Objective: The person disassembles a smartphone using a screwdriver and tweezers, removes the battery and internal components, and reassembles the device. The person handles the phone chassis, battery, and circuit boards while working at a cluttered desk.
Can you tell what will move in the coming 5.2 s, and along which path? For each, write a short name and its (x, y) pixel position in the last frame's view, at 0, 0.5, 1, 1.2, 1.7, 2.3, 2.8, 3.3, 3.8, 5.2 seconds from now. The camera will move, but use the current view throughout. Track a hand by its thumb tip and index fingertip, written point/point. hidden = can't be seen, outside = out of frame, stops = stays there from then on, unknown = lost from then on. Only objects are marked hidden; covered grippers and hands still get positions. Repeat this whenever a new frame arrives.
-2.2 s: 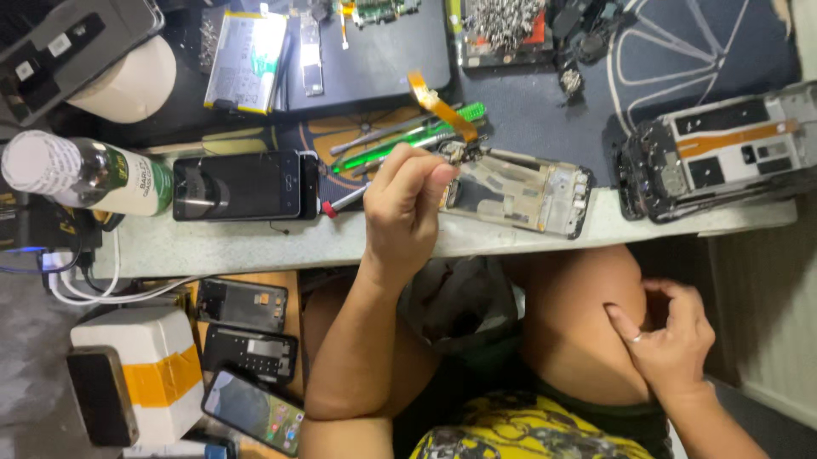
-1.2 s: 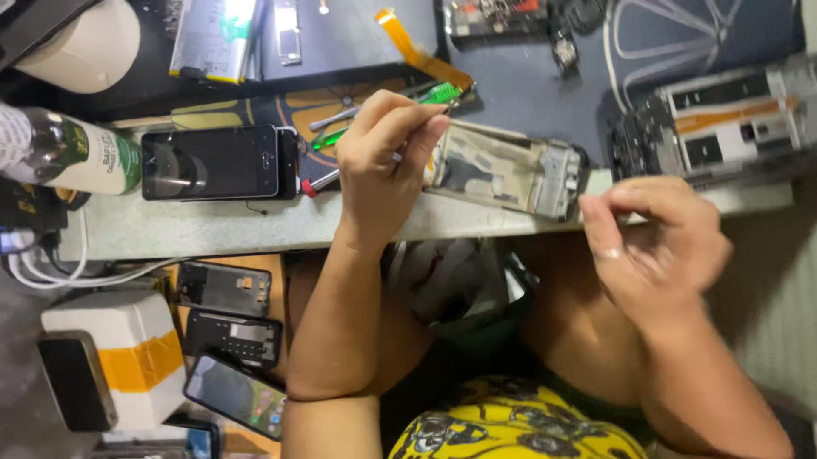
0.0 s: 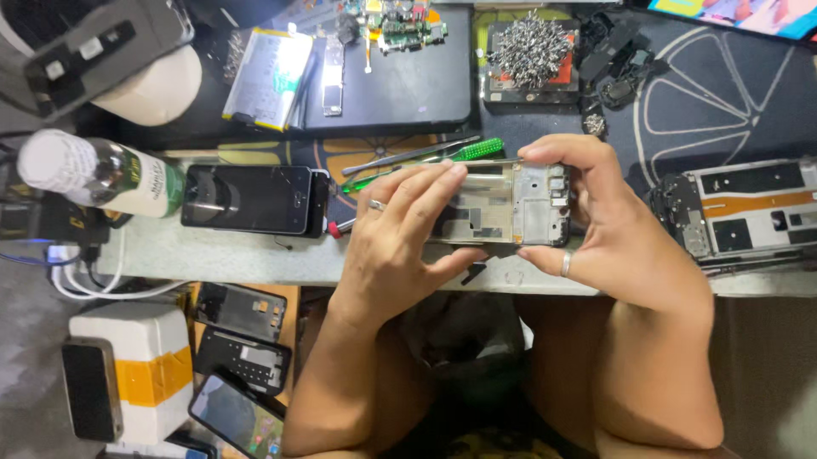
metal phone chassis frame: (483, 204) (489, 195) (495, 198) (498, 192) (507, 197) (501, 189) (506, 192) (508, 197) (512, 198) (491, 213)
left hand: (482, 253)/(462, 161) (455, 238)/(454, 146) (453, 201)/(475, 178) (469, 217)/(482, 197) (463, 222)/(499, 212) (458, 214)/(486, 180) (470, 236)/(473, 173) (469, 245)/(460, 165) (478, 246)/(453, 162) (363, 187)/(367, 174)
right hand: (522, 257)/(533, 152) (523, 251)/(532, 141) (527, 232)/(557, 116) (530, 219)/(560, 125) (532, 202)/(545, 151) (540, 207)/(551, 134) (551, 187)/(548, 128) (572, 172)/(548, 123) (571, 171)/(546, 125) (627, 188)/(615, 198)

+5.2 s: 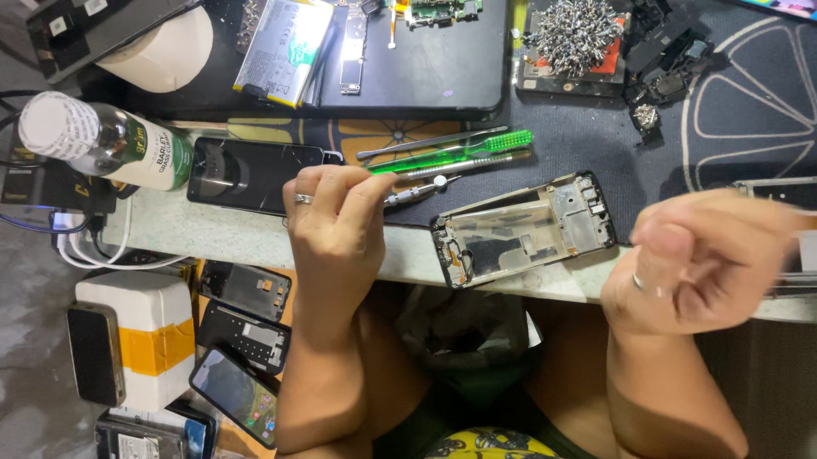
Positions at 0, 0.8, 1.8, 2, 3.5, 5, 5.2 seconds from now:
metal phone chassis frame: (522, 231) (522, 231) (540, 229) (539, 229) (548, 230) (521, 220) (514, 225)
green toothbrush: (447, 154) (447, 154) (496, 182) (511, 203) (530, 194) (437, 159) (437, 159)
left hand: (383, 187)/(389, 175) (406, 183)/(400, 182) (484, 197)/(501, 179) (497, 217)/(508, 202) (499, 205)/(523, 189) (479, 286)/(471, 235) (467, 269)/(460, 220)
right hand: (673, 216)/(657, 224) (521, 236)/(529, 226) (426, 290)/(444, 239) (422, 292)/(443, 226) (430, 290)/(439, 235) (698, 221)/(661, 190) (744, 236)/(689, 193)

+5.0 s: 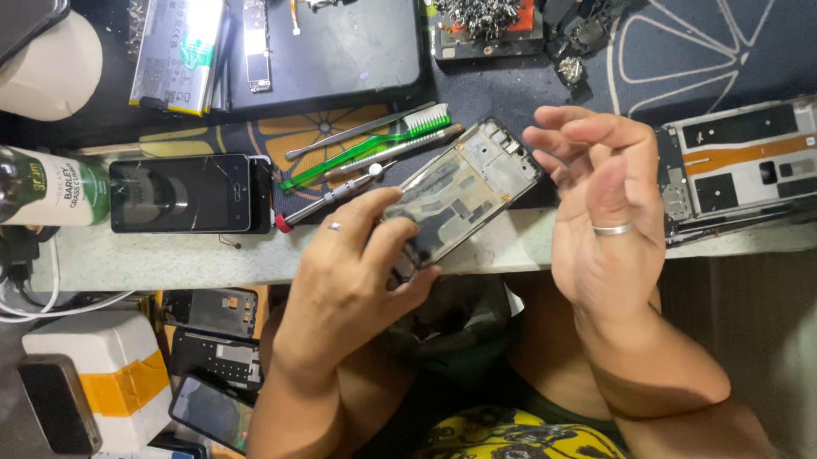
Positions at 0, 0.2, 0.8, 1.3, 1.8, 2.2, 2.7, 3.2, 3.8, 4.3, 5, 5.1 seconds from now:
left hand: (432, 270)/(410, 220) (414, 255)/(394, 207) (407, 243)/(393, 214) (409, 247)/(398, 215) (409, 247)/(400, 215) (410, 245)/(401, 213) (410, 248)/(398, 216) (408, 248)/(399, 216) (408, 247)/(397, 215) (409, 249)/(397, 219) stops
right hand: (618, 168)/(584, 140) (661, 176)/(610, 139) (501, 187)/(550, 148) (491, 199)/(543, 137) (492, 201)/(548, 132) (489, 201)/(547, 130) (491, 201)/(546, 129) (488, 200)/(542, 129) (488, 200)/(539, 130) (505, 213)/(504, 190) (502, 209)/(491, 178) (503, 208)/(492, 178)

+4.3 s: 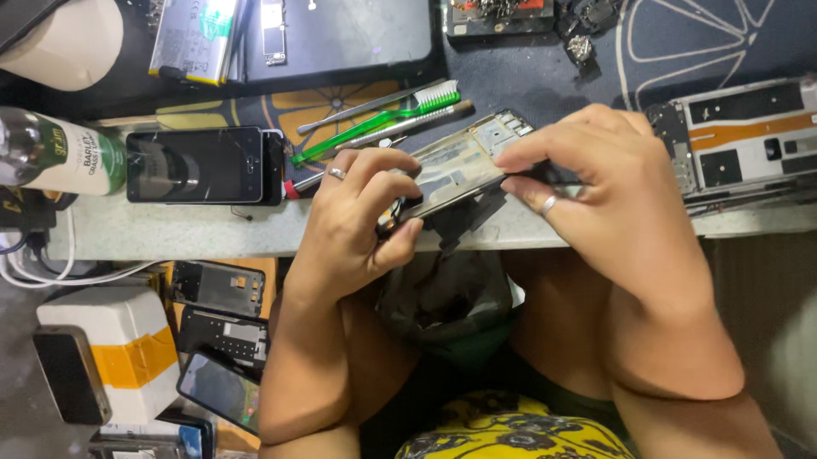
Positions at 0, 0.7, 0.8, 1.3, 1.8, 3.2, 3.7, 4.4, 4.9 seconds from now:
right hand: (516, 187)/(515, 161) (513, 183)/(503, 153) (514, 182)/(503, 153) (513, 182)/(506, 153) (512, 180)/(506, 159) (492, 188)/(484, 171) (501, 188)/(482, 175) (501, 194)/(483, 179) (502, 191)/(486, 181)

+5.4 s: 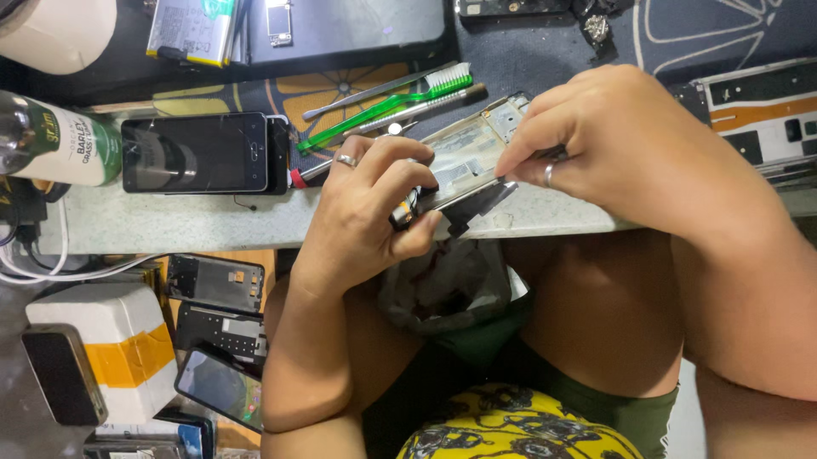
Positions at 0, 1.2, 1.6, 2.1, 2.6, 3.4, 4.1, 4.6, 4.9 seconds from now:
metal phone chassis frame: (468, 154) (483, 165) (482, 176) (482, 177) (482, 178) (482, 180) (480, 183) (482, 183) (475, 180)
left hand: (437, 217)/(426, 184) (428, 185)/(441, 171) (435, 194)/(445, 183) stops
right hand: (515, 176)/(505, 165) (524, 183)/(526, 144) (513, 180)/(523, 167) (516, 181)/(520, 168) (517, 182)/(524, 175) (514, 183)/(524, 176) (509, 190)/(524, 179) (515, 191)/(523, 178) (508, 186)/(516, 172)

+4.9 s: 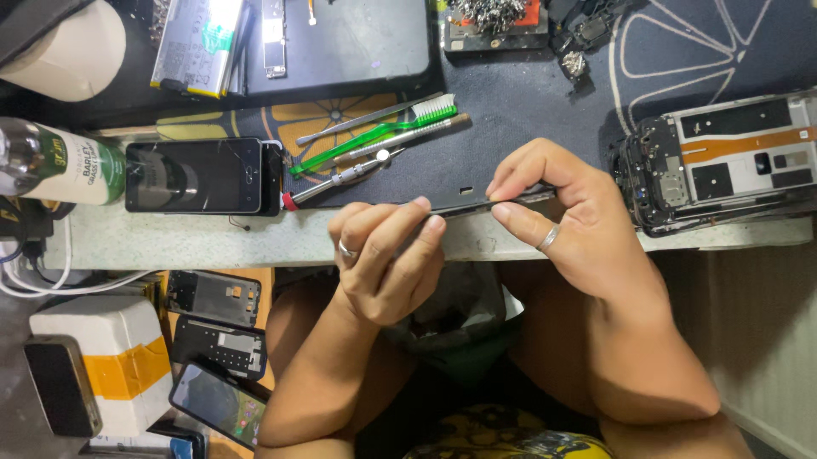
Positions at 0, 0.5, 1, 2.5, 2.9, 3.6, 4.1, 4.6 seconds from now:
left hand: (428, 221)/(437, 214) (478, 225)/(486, 204) (475, 221)/(491, 201) (478, 222)/(489, 201) (479, 220)/(490, 200) (320, 155)/(313, 151) (352, 186)/(345, 167) (362, 161)/(364, 159)
right hand: (496, 214)/(503, 201) (504, 205)/(505, 194) (512, 215)/(505, 196) (513, 217)/(503, 194) (515, 217)/(505, 194) (515, 186)/(514, 146) (489, 191)/(480, 174) (448, 249)/(451, 200)

